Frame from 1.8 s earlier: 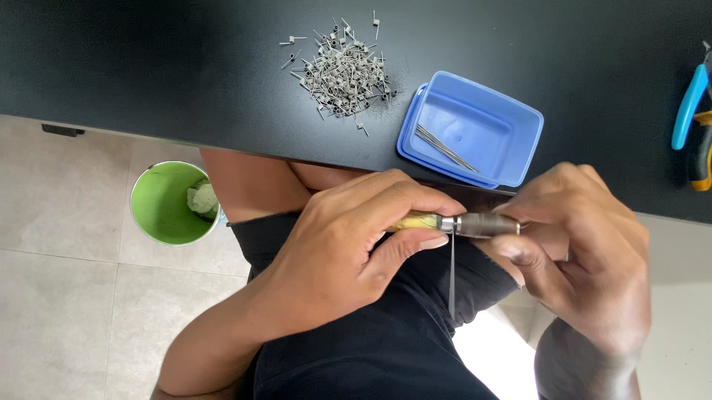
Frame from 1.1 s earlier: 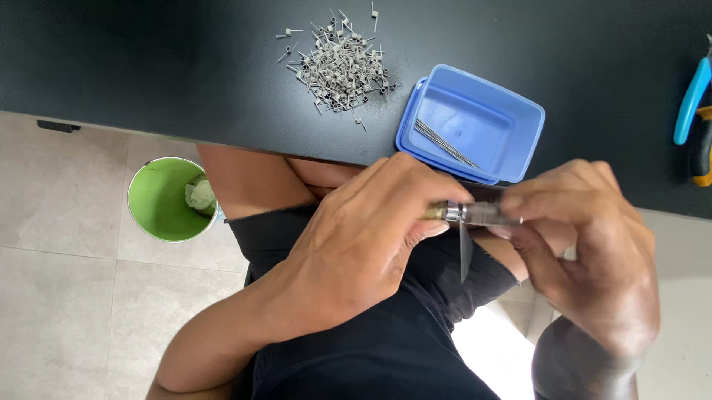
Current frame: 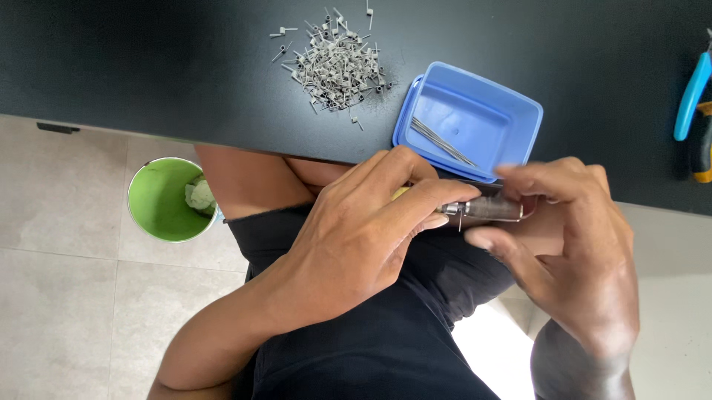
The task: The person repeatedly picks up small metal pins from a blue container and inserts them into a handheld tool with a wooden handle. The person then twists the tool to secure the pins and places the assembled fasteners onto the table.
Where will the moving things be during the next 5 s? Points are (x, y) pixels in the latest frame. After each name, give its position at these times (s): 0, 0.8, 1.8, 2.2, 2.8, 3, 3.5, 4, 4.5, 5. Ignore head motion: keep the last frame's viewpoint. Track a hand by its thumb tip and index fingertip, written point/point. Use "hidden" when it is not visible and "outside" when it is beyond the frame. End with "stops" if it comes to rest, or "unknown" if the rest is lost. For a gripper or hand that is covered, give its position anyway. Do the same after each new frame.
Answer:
yellow wooden-handled coiling tool: (438, 208) (260, 101) (410, 249) (411, 263) (403, 223) (394, 215) (402, 220) (424, 212) (422, 210) (402, 201)
metal winding cylinder: (493, 209) hidden hidden hidden (570, 164) (516, 220) (475, 222) (484, 211) stops
thin metal wire pin: hidden hidden (480, 252) (464, 248) (439, 189) (427, 163) (433, 177) (453, 210) (453, 195) (451, 221)
left hand: (432, 202)/(469, 189) (275, 52)/(235, 83) (435, 261)/(443, 255) (437, 281)/(440, 268) (422, 234)/(443, 226) (417, 226)/(434, 212) (422, 233)/(440, 202) (421, 207)/(444, 201) (435, 218)/(429, 193) (425, 202)/(466, 199)
right hand: (467, 238)/(510, 177) (505, 133)/(488, 132) (490, 249)/(498, 250) (462, 253)/(480, 263) (542, 180)/(569, 144) (504, 229)/(502, 195) (480, 230)/(509, 214) (491, 219)/(519, 206) (500, 224)/(507, 203) (514, 219)/(506, 224)

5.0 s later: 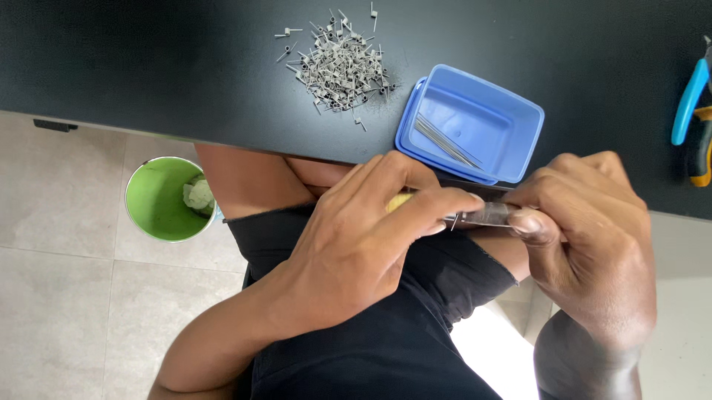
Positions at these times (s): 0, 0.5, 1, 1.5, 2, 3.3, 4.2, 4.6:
yellow wooden-handled coiling tool: (407, 201) (405, 196) (411, 194) (286, 116) (390, 235) (395, 217) (420, 212) (437, 217)
metal winding cylinder: (491, 214) (491, 209) (486, 208) hidden hidden (509, 232) (478, 218) (490, 217)
thin metal wire pin: (455, 221) (457, 218) (461, 203) hidden hidden hidden hidden hidden
thin metal wire pin: hidden hidden hidden hidden (476, 140) (431, 168) (449, 215) (455, 248)
left hand: (430, 202)/(471, 200) (434, 201)/(465, 188) (441, 212)/(405, 181) (293, 74)/(245, 100) (403, 228)/(396, 225) (413, 225)/(430, 217) (426, 216)/(443, 209) (433, 205)/(466, 203)
right hand: (518, 220)/(509, 226) (495, 199)/(482, 185) (481, 218)/(477, 210) (473, 147)/(484, 137) (490, 151)/(502, 155) (510, 245)/(498, 222) (486, 238)/(491, 213) (510, 203)/(494, 217)

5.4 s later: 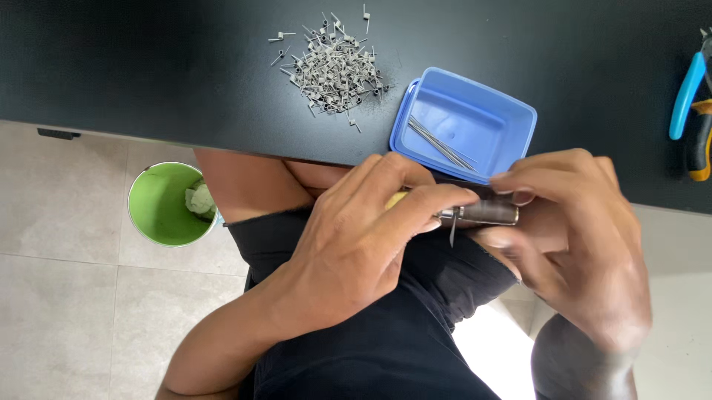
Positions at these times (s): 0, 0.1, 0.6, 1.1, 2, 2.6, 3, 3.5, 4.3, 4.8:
yellow wooden-handled coiling tool: (403, 199) (434, 210) (438, 211) (365, 171) (401, 241) (407, 259) (406, 267) (426, 305) (389, 222) (411, 213)
metal winding cylinder: (489, 212) (491, 210) (497, 213) (517, 180) (545, 97) hidden hidden hidden (474, 224) (472, 216)
thin metal wire pin: (454, 227) (459, 228) (464, 221) (407, 177) hidden hidden hidden hidden hidden hidden
thin metal wire pin: hidden hidden hidden hidden (486, 131) (458, 256) (453, 256) (465, 265) (421, 173) (442, 215)
left hand: (421, 202)/(465, 193) (433, 206)/(465, 191) (444, 209)/(461, 200) (384, 146)/(355, 147) (408, 230)/(411, 235) (431, 266)/(437, 266) (431, 289)/(433, 270) (434, 318)/(457, 312) (413, 235)/(430, 212) (420, 218)/(433, 205)
right hand: (485, 235)/(501, 182) (505, 213)/(525, 211) (473, 225)/(499, 201) (515, 204)/(551, 181) (498, 145)/(510, 147) (468, 246)/(479, 257) (472, 243)/(471, 261) (455, 271)/(479, 283) (464, 253)/(500, 223) (492, 227)/(486, 218)

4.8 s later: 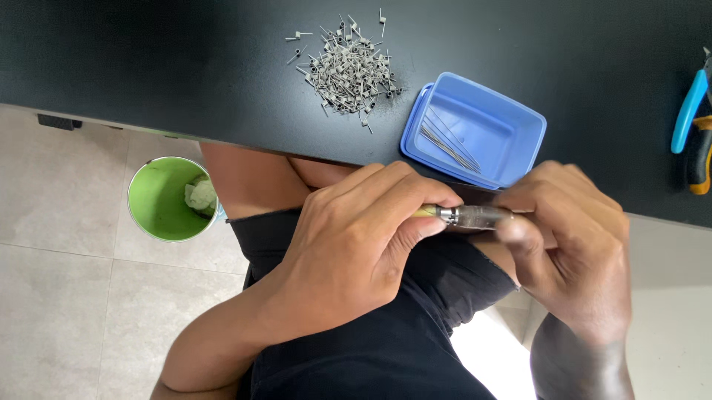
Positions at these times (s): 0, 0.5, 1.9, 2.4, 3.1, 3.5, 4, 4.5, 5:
yellow wooden-handled coiling tool: (428, 211) (439, 212) (437, 209) (365, 163) (385, 226) (415, 244) (416, 263) (410, 254) (402, 218)
metal winding cylinder: (484, 218) (494, 214) (499, 217) (538, 167) (566, 159) (584, 154) (559, 157) (534, 160) (506, 219)
thin metal wire pin: (456, 214) (465, 236) (470, 215) hidden hidden hidden hidden hidden hidden
thin metal wire pin: hidden hidden hidden hidden (474, 147) (493, 187) (466, 257) (463, 210) (438, 169)
left hand: (439, 215)/(449, 205) (441, 209)/(467, 194) (453, 215)/(452, 207) (392, 142)/(359, 140) (398, 220)/(387, 213) (432, 255)/(444, 249) (445, 277)/(443, 272) (436, 263)/(456, 266) (425, 228)/(438, 220)
right hand: (505, 228)/(496, 221) (486, 226)/(526, 213) (487, 231)/(496, 218) (517, 183)/(523, 163) (486, 151)/(495, 155) (530, 197)/(526, 204) (470, 249)/(501, 258) (492, 226)/(472, 153) (488, 242)/(538, 216)

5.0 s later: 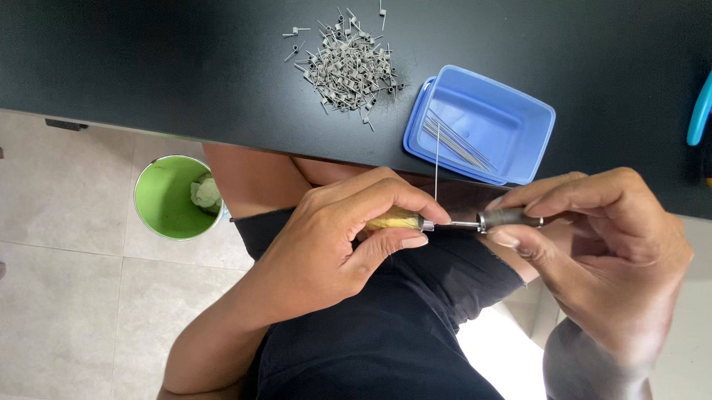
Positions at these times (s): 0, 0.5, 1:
yellow wooden-handled coiling tool: (400, 220) (426, 221) (454, 221)
metal winding cylinder: (511, 219) (495, 222) (502, 222)
thin metal wire pin: (437, 169) (455, 261) (463, 243)
left hand: (424, 230)/(438, 221) (449, 235)/(458, 207) (456, 216)/(485, 206)
right hand: (492, 243)/(544, 215) (507, 242)/(517, 216) (524, 234)/(507, 227)

